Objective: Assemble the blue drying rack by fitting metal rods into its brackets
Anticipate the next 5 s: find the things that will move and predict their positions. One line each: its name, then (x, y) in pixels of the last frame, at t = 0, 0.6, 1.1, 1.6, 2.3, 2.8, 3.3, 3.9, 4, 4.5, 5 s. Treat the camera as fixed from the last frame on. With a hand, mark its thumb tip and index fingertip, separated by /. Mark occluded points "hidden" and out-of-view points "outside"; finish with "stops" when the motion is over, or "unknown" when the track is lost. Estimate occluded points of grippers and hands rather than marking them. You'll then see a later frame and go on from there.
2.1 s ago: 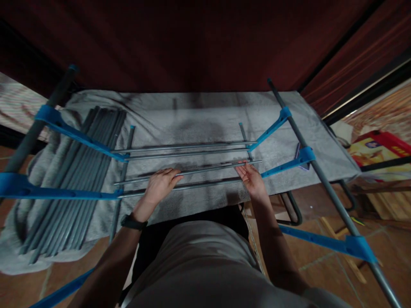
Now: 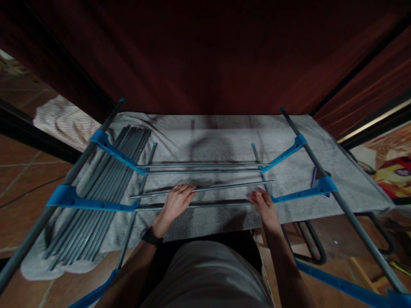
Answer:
left hand: (195, 193)/(196, 190) (180, 192)/(183, 189) (180, 194)/(185, 192) (185, 195)/(193, 190) (188, 192)/(192, 190) (181, 191)/(184, 188) (170, 191)/(172, 188) (167, 192)/(172, 187) (168, 191)/(173, 187) (167, 190)/(169, 186) (164, 190)/(167, 187)
right hand: (257, 194)/(257, 193) (262, 189)/(265, 188) (262, 186)/(264, 187) (255, 183)/(259, 183) (253, 182)/(257, 182) (260, 176)/(263, 179) (265, 175)/(267, 175) (260, 180)/(263, 180) stops

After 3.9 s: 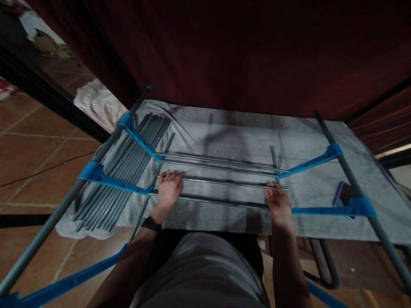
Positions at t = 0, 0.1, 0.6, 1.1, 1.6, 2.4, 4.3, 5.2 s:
gray metal rod: (220, 181) (219, 181) (219, 181) (217, 181) (218, 180) (217, 180) (208, 173) (195, 139)
left hand: (179, 181)/(184, 178) (180, 181)/(185, 178) (179, 180)/(182, 177) (176, 179)/(179, 176) (176, 179)/(179, 175) (164, 173)/(156, 171) (203, 173)/(201, 170) (212, 163)/(207, 142)
right hand: (275, 186)/(277, 187) (274, 186)/(277, 186) (274, 185)/(276, 187) (275, 188)/(277, 186) (277, 186)/(280, 189) (275, 188)/(279, 187) (274, 187)/(276, 185) (231, 188)/(230, 188)

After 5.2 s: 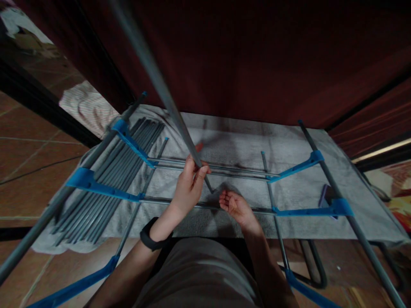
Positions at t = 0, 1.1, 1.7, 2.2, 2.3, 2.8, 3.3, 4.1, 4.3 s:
gray metal rod: (191, 145) (227, 181) (208, 184) (213, 187) (213, 187) (211, 186) (211, 184) (214, 174) (213, 172)
left hand: (206, 169)/(202, 148) (202, 187)/(217, 176) (201, 192)/(213, 183) (199, 192)/(210, 185) (198, 192)/(209, 185) (187, 190)/(197, 183) (186, 190)/(190, 186) (190, 179)/(194, 174) (189, 176)/(194, 171)
right hand: (225, 193)/(224, 193) (247, 190)/(248, 188) (260, 193)/(261, 191) (266, 191)/(269, 191) (267, 190)/(269, 191) (266, 189)/(268, 192) (267, 181)/(271, 184) (277, 169)/(281, 170) (277, 170)/(281, 170)

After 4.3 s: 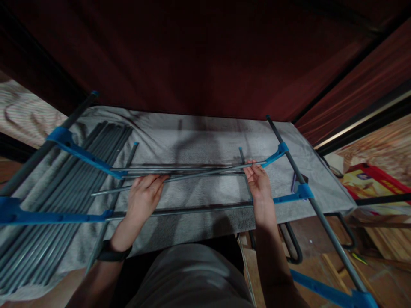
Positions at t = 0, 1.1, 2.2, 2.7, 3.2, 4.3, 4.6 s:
gray metal rod: (189, 175) (192, 166) stops
drying rack frame with blue brackets: (193, 210) (191, 212) (194, 212) (192, 212) (185, 214) stops
left hand: (163, 184)/(169, 177) (162, 168)/(168, 165) (164, 164)/(170, 162) (161, 165)/(169, 161) (160, 165)/(168, 160) (103, 165)/(98, 159) (103, 166)/(99, 160)
right hand: (252, 165)/(256, 165) (262, 171)/(270, 164) (260, 172)/(271, 167) (260, 172)/(273, 167) (227, 162)/(228, 161) (225, 163)/(230, 169) (224, 163)/(228, 170)

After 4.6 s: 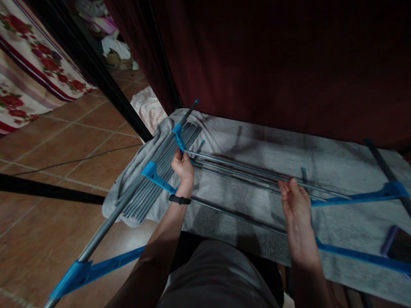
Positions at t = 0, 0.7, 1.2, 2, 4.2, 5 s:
right hand: (292, 180)/(294, 189) (292, 179)/(295, 188) (293, 179)/(294, 188) (293, 177)/(295, 189) (340, 197)/(356, 198) (339, 199)/(357, 200)

